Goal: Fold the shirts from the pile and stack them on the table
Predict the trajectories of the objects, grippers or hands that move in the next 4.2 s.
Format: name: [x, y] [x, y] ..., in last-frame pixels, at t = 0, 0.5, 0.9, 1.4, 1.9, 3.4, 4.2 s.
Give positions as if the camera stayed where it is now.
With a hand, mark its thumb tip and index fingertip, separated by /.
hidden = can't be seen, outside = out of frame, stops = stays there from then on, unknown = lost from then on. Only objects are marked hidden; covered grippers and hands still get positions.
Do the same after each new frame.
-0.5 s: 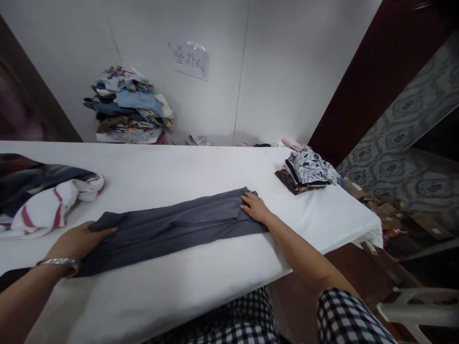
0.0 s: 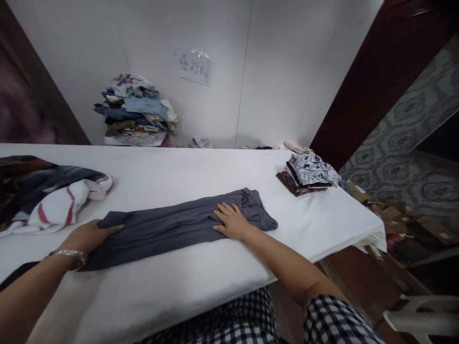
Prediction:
gray garment: [179, 227] [206, 221] [225, 217] [223, 217] [189, 226] [221, 218] [219, 221]
left hand: [121, 221]/[108, 226] [153, 204]/[138, 194] [206, 208]/[203, 203] [180, 216]/[172, 217] [136, 220]/[120, 220] [204, 221]/[196, 211] [193, 217]/[184, 208]
right hand: [213, 227]/[212, 212] [224, 214]/[220, 204] [238, 203]/[234, 201] [246, 197]/[242, 195] [246, 199]/[241, 197] [236, 208]/[239, 198] [236, 205]/[232, 212]

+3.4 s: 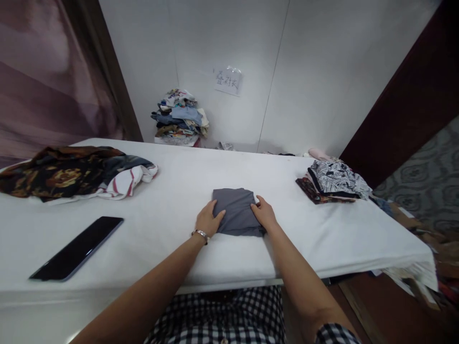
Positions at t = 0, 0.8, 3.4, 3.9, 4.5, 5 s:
left hand: [223, 209]/[217, 200] [214, 204]/[208, 196] [222, 205]/[223, 204] [222, 209]/[224, 209] [213, 209]/[214, 206] [70, 191]/[63, 182]
right hand: [252, 204]/[255, 196] [252, 201]/[248, 207] unknown

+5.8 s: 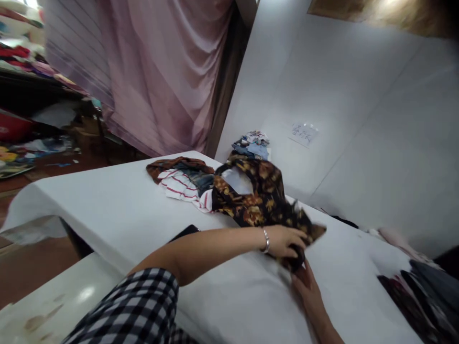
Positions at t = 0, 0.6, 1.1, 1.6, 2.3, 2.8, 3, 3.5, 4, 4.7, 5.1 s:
black and gold floral shirt: [258, 201] [273, 232] [280, 244] [280, 233] [279, 239] [283, 258] [283, 254] [283, 256] [284, 256] [292, 254] [289, 250]
left hand: [296, 249]/[305, 247] [278, 262]/[284, 249] [286, 242]/[284, 235] [249, 213]/[247, 215] [256, 248]/[263, 251] [243, 224]/[247, 221] [251, 235]/[258, 234] [262, 269]/[269, 278] [261, 250]/[265, 254] [254, 246]/[259, 250] [255, 247]/[261, 249]
right hand: [295, 273]/[299, 255] [318, 264]/[309, 258] [342, 270]/[336, 266] [365, 283]/[363, 283] [318, 250]/[315, 242] [322, 343]/[315, 342] [324, 279]/[319, 279] [287, 234]/[292, 225] [304, 210]/[306, 203] [356, 279]/[357, 279] [327, 292]/[324, 271]

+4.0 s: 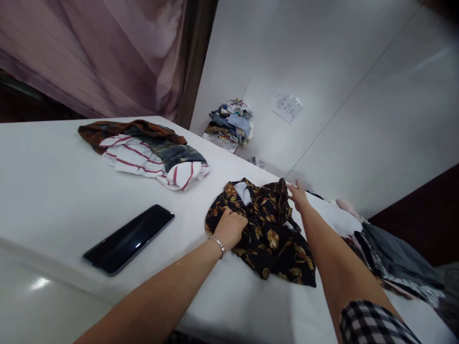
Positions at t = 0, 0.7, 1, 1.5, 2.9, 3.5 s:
black and gold floral shirt: [262, 229] [271, 230] [272, 229] [277, 246] [271, 250] [294, 269]
left hand: [240, 228]/[244, 232] [233, 225]/[238, 228] [233, 226]/[240, 227] [215, 229]/[217, 230] unknown
right hand: [284, 186]/[286, 180] [323, 244]/[323, 243] [301, 259]/[298, 241] [318, 314]/[308, 297] [293, 289]/[285, 291] [293, 226]/[285, 223]

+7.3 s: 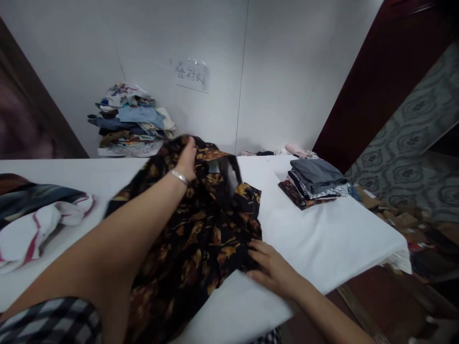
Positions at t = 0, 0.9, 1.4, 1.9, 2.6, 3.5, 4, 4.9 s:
black and gold floral shirt: [195, 229] [205, 224] [193, 231] [155, 108] [185, 222] [176, 232] [178, 234] [193, 219]
left hand: [202, 139]/[215, 152] [133, 252]/[144, 243] unknown
right hand: [251, 276]/[245, 253] [265, 187]/[258, 185] [271, 237]/[265, 229] [305, 76]/[299, 81] [269, 209]/[271, 208] [221, 295]/[233, 238] [243, 250]/[249, 223] [286, 242]/[285, 235]

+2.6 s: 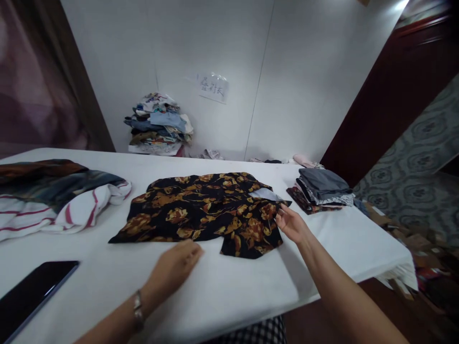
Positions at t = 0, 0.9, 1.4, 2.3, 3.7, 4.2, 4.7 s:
black and gold floral shirt: [207, 210] [207, 212] [208, 214] [211, 210] [206, 217] stops
left hand: [197, 248]/[197, 255] [238, 212]/[239, 208] [251, 272]/[247, 249] [158, 252]/[160, 237] [196, 253]/[201, 249] [196, 246]/[199, 251] [172, 274]/[173, 255]
right hand: [279, 206]/[281, 205] [240, 266]/[249, 225] [260, 231]/[264, 213] [293, 237]/[292, 232] [290, 221]/[286, 222] [278, 229]/[275, 215] [296, 245]/[293, 245]

